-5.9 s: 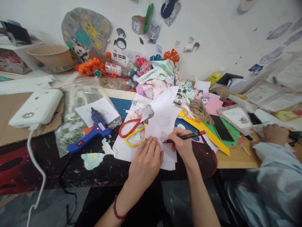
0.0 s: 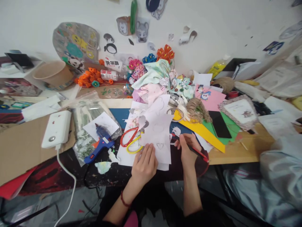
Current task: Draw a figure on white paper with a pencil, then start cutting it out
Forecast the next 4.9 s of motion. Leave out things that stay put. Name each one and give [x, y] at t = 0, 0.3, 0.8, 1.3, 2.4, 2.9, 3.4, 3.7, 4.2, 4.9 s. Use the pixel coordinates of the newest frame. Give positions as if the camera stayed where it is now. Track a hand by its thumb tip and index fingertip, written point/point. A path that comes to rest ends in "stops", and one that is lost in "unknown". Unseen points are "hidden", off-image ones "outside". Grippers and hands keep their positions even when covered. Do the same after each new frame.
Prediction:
red and black pencil: [195, 151] [178, 149] [174, 152] [174, 151] [174, 151] [173, 150] [173, 152] [173, 152] [181, 130] [179, 133]
right hand: [180, 135]/[180, 137] [169, 139]/[172, 141] [167, 141]/[166, 149] [166, 141]/[166, 148] [166, 141]/[166, 148] [165, 141]/[166, 147] [164, 143]/[165, 149] [165, 143]/[165, 149] [165, 127]/[171, 133] [165, 131]/[170, 139]

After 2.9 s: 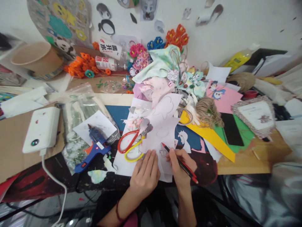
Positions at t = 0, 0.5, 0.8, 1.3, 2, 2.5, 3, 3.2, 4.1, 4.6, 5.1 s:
red and black pencil: [180, 163] [180, 164] [179, 164] [191, 140] [187, 142] stops
right hand: [171, 150]/[170, 157] [169, 152]/[169, 158] [170, 152]/[169, 159] [171, 133]/[178, 141] [171, 137]/[177, 147] [170, 137]/[176, 146] [171, 137]/[177, 147] [172, 137]/[178, 147] [173, 138]/[179, 147] stops

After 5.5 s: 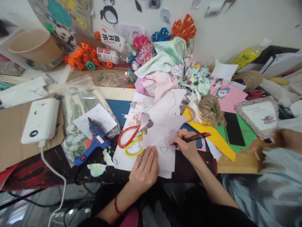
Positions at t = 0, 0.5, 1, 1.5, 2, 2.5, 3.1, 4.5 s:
red and black pencil: [191, 139] [192, 140] [192, 140] [192, 140] [192, 140] [206, 152] [195, 153] [194, 154]
right hand: [175, 137]/[182, 145] [175, 135]/[183, 145] [175, 136]/[182, 145] [176, 137]/[182, 146] [176, 138]/[182, 146] [185, 136]/[189, 147] [177, 142]/[182, 153] [176, 142]/[181, 154]

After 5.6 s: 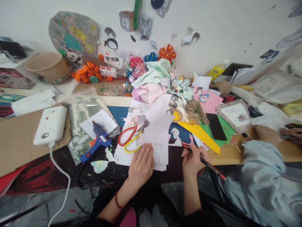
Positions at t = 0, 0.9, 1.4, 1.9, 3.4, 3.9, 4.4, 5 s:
red and black pencil: [203, 161] [188, 159] [184, 162] [172, 157] [170, 158] [171, 157] [170, 158] [194, 162]
right hand: [193, 144]/[193, 158] [175, 144]/[177, 143] [174, 145]/[172, 153] [163, 144]/[163, 153] [162, 144]/[162, 153] [163, 144]/[162, 153] [161, 144]/[162, 153] [187, 145]/[187, 156]

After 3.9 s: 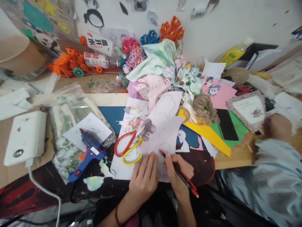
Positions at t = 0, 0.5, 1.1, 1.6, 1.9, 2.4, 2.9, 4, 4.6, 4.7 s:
red and black pencil: [179, 173] [178, 173] [208, 177] [195, 173] [195, 169] [194, 168] [194, 168] [198, 181] [183, 173] [182, 173]
right hand: [168, 154]/[167, 165] [166, 155]/[167, 166] [198, 155]/[197, 168] [183, 154]/[185, 157] [182, 152]/[181, 165] [181, 153]/[180, 166] [181, 153]/[180, 166] [182, 159]/[181, 173] [170, 157]/[170, 168] [170, 157]/[170, 168]

